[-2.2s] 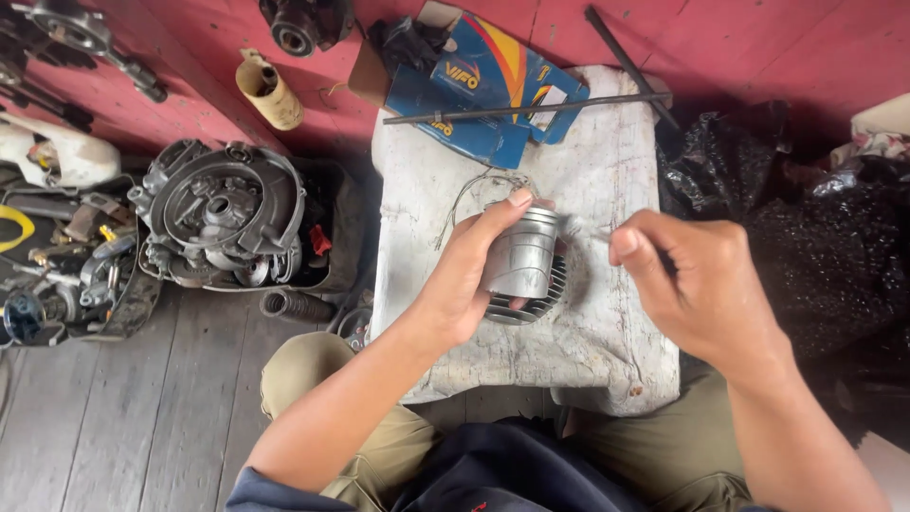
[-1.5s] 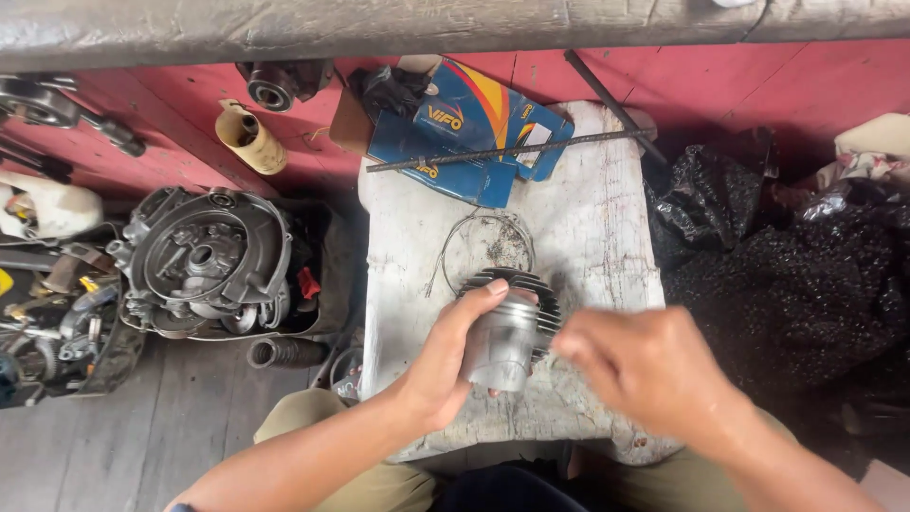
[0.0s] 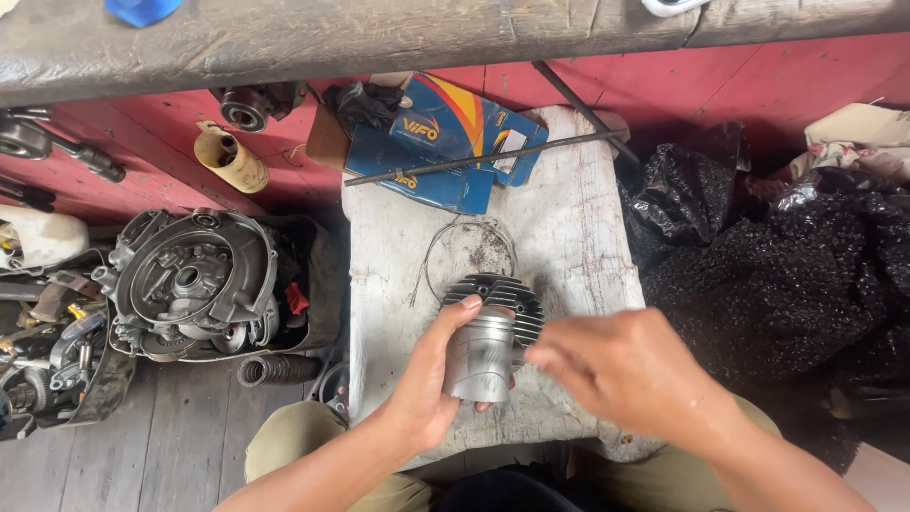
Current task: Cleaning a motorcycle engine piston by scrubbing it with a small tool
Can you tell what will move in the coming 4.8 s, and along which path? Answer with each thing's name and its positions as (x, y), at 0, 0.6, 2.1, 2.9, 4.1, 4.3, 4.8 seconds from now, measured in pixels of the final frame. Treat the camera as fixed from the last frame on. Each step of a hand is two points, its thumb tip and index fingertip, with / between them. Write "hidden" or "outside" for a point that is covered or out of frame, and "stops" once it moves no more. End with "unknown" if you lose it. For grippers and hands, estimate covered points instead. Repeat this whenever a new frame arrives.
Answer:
silver engine piston: (481, 356) (478, 373) stops
small clear toothbrush: (518, 357) (528, 350) (532, 354) (512, 403) (515, 396) (524, 378) (532, 353)
left hand: (474, 299)/(511, 317) (475, 309)/(517, 330) (484, 322)/(516, 333) (482, 323)/(512, 336) (478, 318)/(514, 333) stops
right hand: (535, 359)/(563, 367) (540, 351)/(554, 358) (549, 353)/(565, 361) (526, 399)/(549, 402) (529, 389)/(550, 394) (535, 367)/(553, 383) (548, 351)/(561, 363)

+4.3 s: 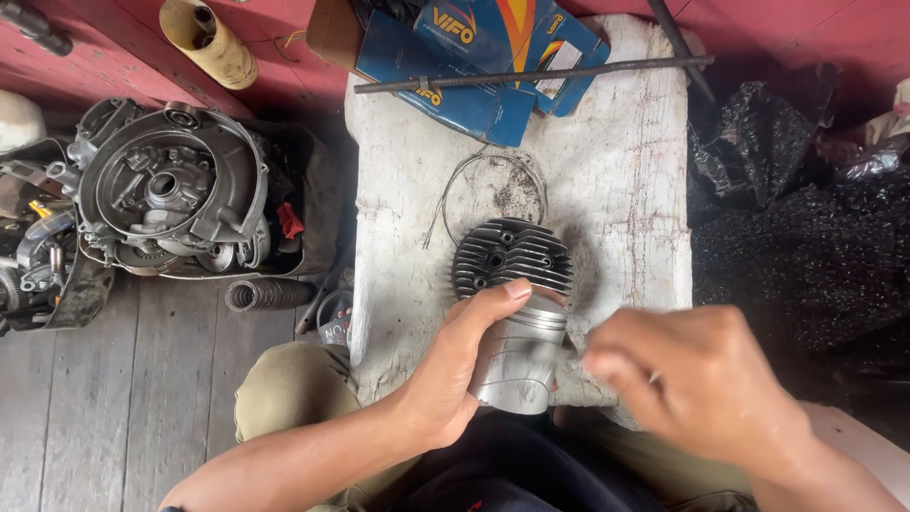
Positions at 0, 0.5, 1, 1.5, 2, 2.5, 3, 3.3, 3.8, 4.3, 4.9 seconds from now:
small clear toothbrush: (574, 364) (588, 335) (564, 372) (567, 363) (586, 330) (559, 376) (564, 370) (564, 366) (565, 365) (566, 358) (566, 357)
right hand: (597, 358)/(606, 370) (614, 340)/(618, 348) (587, 372)/(603, 382) (590, 365)/(601, 374) (615, 332)/(617, 340) (581, 376)/(599, 384) (586, 367)/(602, 374) (589, 364)/(597, 372) (591, 363)/(599, 369) stops

